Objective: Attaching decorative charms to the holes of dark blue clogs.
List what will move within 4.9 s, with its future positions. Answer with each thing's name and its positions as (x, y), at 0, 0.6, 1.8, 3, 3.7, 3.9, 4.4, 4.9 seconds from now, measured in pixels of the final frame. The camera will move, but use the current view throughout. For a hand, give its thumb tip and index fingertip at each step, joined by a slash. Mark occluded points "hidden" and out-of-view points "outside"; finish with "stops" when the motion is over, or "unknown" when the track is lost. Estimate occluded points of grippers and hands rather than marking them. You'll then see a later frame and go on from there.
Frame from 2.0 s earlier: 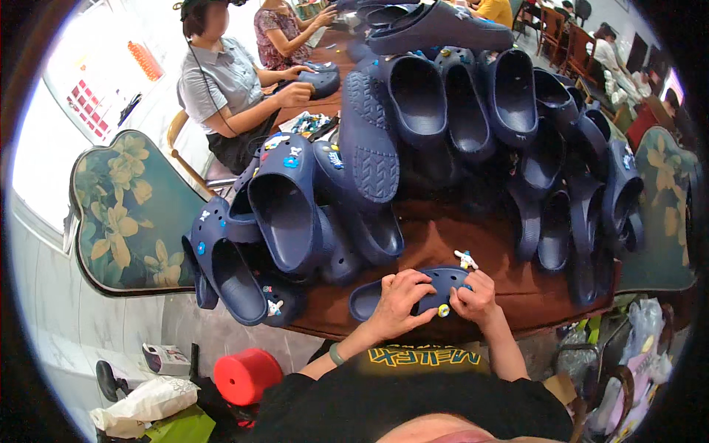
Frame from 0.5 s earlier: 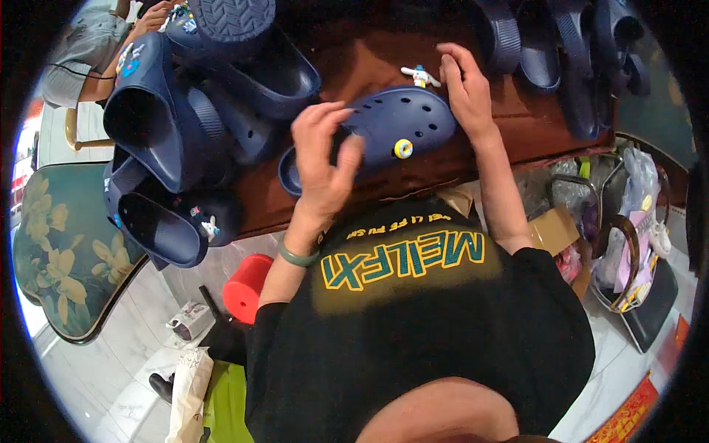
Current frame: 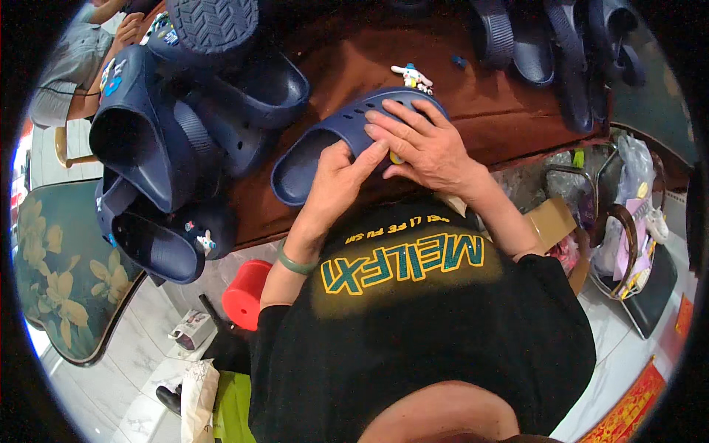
dark blue clog: (349, 135) (345, 152) (356, 148) (356, 148) (354, 146) (355, 145) (354, 136) (343, 130)
white long-eared character charm: (411, 76) (408, 72) (397, 127) (374, 109) (366, 117) (366, 116) (351, 103) (336, 97)
yellow donut charm: (395, 156) (433, 73) (421, 56) (421, 56) (421, 56) (421, 56) (422, 56) (404, 117)
left hand: (383, 147)/(388, 138) (345, 150)/(353, 141) (377, 146)/(391, 123) (376, 137)/(384, 135) (379, 144)/(386, 141) (378, 139)/(383, 139) (374, 132)/(388, 128) (353, 111)/(370, 112)
right hand: (385, 169)/(374, 132) (414, 79)/(424, 62) (421, 129)/(405, 120) (402, 108)/(391, 101) (398, 129)/(382, 110) (405, 135)/(384, 114) (427, 60)/(426, 46) (413, 122)/(407, 108)

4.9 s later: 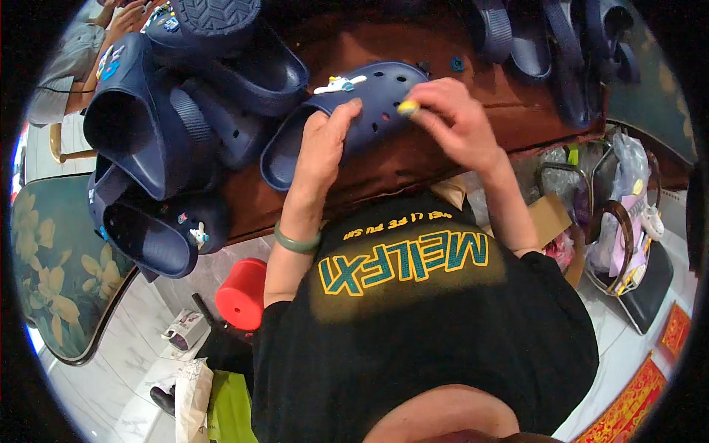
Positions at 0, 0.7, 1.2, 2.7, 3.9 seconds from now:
yellow donut charm: (408, 107) (381, 116) (391, 122) (400, 120) (385, 117)
left hand: (356, 101)/(373, 103) (382, 124)/(384, 110) (374, 129)/(379, 115) (378, 126)/(385, 113) (383, 127)/(385, 112)
right hand: (416, 113)/(411, 100) (396, 129)/(389, 117) (407, 136)/(397, 125) (413, 128)/(410, 114) (397, 128)/(396, 117)

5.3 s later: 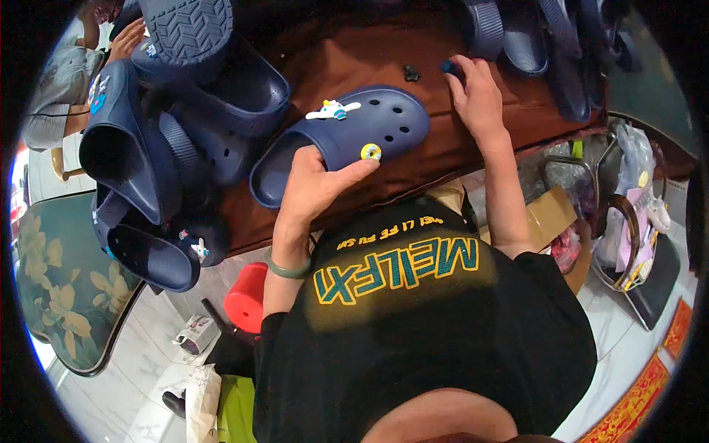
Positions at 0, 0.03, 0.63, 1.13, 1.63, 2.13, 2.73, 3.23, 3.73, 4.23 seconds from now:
blue flower charm: (448, 68) (447, 68) (394, 105) (395, 109) (399, 108) (376, 101) (377, 101) (372, 100) (376, 96) hidden
right hand: (450, 74)/(454, 58) (450, 74)/(455, 58) (409, 109)/(405, 94) (416, 142)/(400, 116) (415, 116)/(411, 104) (395, 105)/(390, 95) (399, 101)/(389, 96) (384, 102)/(380, 89) (376, 105)/(381, 86) (415, 76)/(417, 60)

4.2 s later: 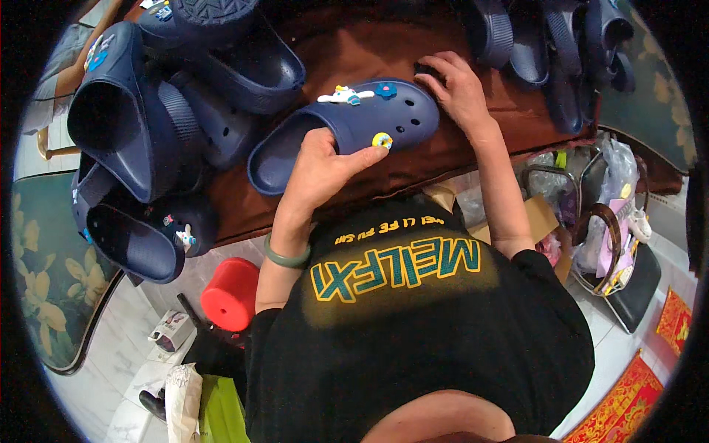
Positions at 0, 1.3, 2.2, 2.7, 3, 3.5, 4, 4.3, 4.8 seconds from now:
blue flower charm: hidden (394, 90) (396, 91) (393, 87) (385, 93) (376, 71) stops
black and white character charm: (422, 70) (420, 124) (421, 123) (413, 119) (405, 125) (407, 128) (416, 118) stops
right hand: (422, 75)/(425, 60) (421, 125)/(417, 83) (426, 132)/(414, 86) (415, 125)/(412, 87) (412, 133)/(406, 92) (415, 140)/(418, 124) (419, 127)/(416, 97) (433, 132)/(433, 125) (425, 130)/(427, 121)

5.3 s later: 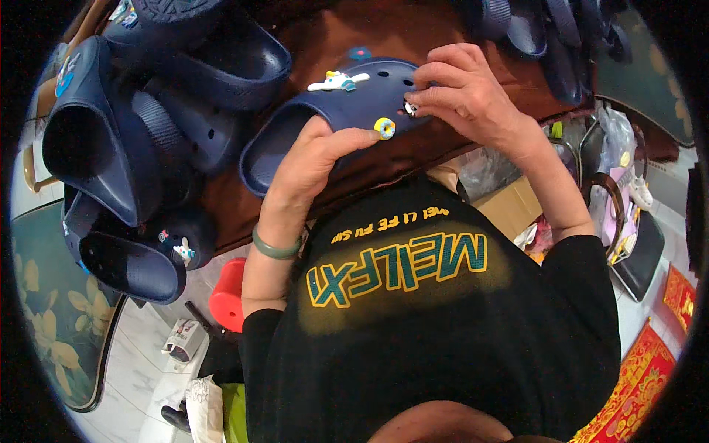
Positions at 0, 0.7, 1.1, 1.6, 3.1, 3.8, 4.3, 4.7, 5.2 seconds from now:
dark blue clog: (338, 120) (340, 119) (335, 120) (338, 116) (343, 118) (340, 116) (381, 60) (455, 65) hidden
white long-eared character charm: (338, 82) (338, 82) (334, 82) (337, 81) (346, 80) (342, 80) (350, 39) (446, 59) hidden
yellow donut charm: (384, 128) (383, 129) (381, 129) (383, 128) (387, 133) (386, 131) (418, 79) (531, 72) hidden
blue flower charm: (359, 53) (359, 53) (359, 53) (368, 43) (392, 79) (389, 76) (400, 8) (479, 13) hidden
black and white character charm: (410, 106) (413, 104) (408, 103) (412, 101) (420, 110) (417, 108) (437, 34) (512, 18) hidden
left hand: (374, 133)/(385, 99) (372, 138)/(381, 100) (369, 137)/(380, 103) (373, 136)/(382, 100) (380, 140)/(393, 106) (371, 134)/(381, 101) (349, 78)/(376, 57) (466, 233)/(488, 151) (340, 120)/(337, 103)
right hand: (425, 107)/(415, 98) (422, 105)/(412, 61) (417, 90)/(404, 69) (370, 48)/(362, 37) (396, 75)/(386, 62) (407, 58)/(394, 49) (412, 161)/(435, 99) (468, 137)/(502, 86) unknown

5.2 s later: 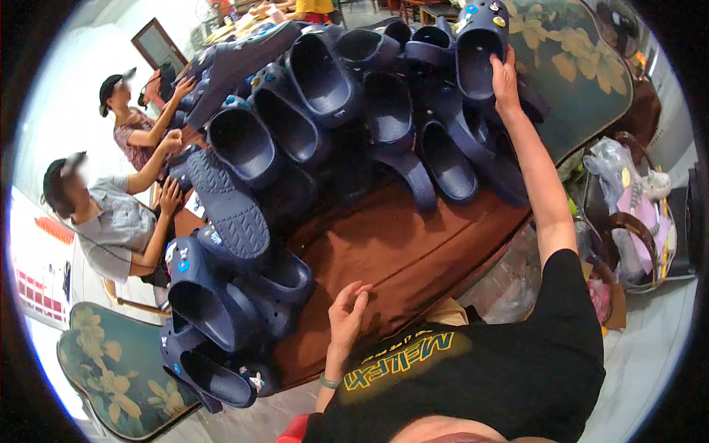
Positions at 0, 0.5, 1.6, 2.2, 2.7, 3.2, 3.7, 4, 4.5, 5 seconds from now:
dark blue clog: (482, 50) (476, 57) (469, 57) (469, 57) (469, 57) (469, 57) hidden hidden hidden hidden
yellow donut charm: (500, 21) (486, 29) (477, 28) (477, 28) hidden hidden hidden hidden hidden hidden
dark blue clog with charms: (368, 48) (368, 48) (373, 29) (360, 211) (357, 304) (353, 305) (347, 297) stops
white and yellow character charm: hidden hidden hidden (331, 214) (361, 270) (349, 270) (362, 239) stops
yellow square charm: hidden hidden hidden (329, 166) (389, 262) (384, 260) (379, 259) (382, 255) hidden hidden
left hand: (364, 293)/(362, 283) (371, 296)/(370, 287) (369, 296)/(369, 286) (391, 262)/(339, 228) (335, 297)/(326, 285) (379, 306)/(375, 303) (370, 303)/(372, 292) stops
right hand: (492, 52)/(504, 42) (482, 48)/(499, 46) (395, 16)/(401, 8) (427, 263)/(429, 228) (378, 270)/(357, 241) (351, 267)/(356, 263) (374, 235)/(366, 228) (371, 266)/(368, 232) (378, 251)/(368, 233) (375, 234)/(373, 224)

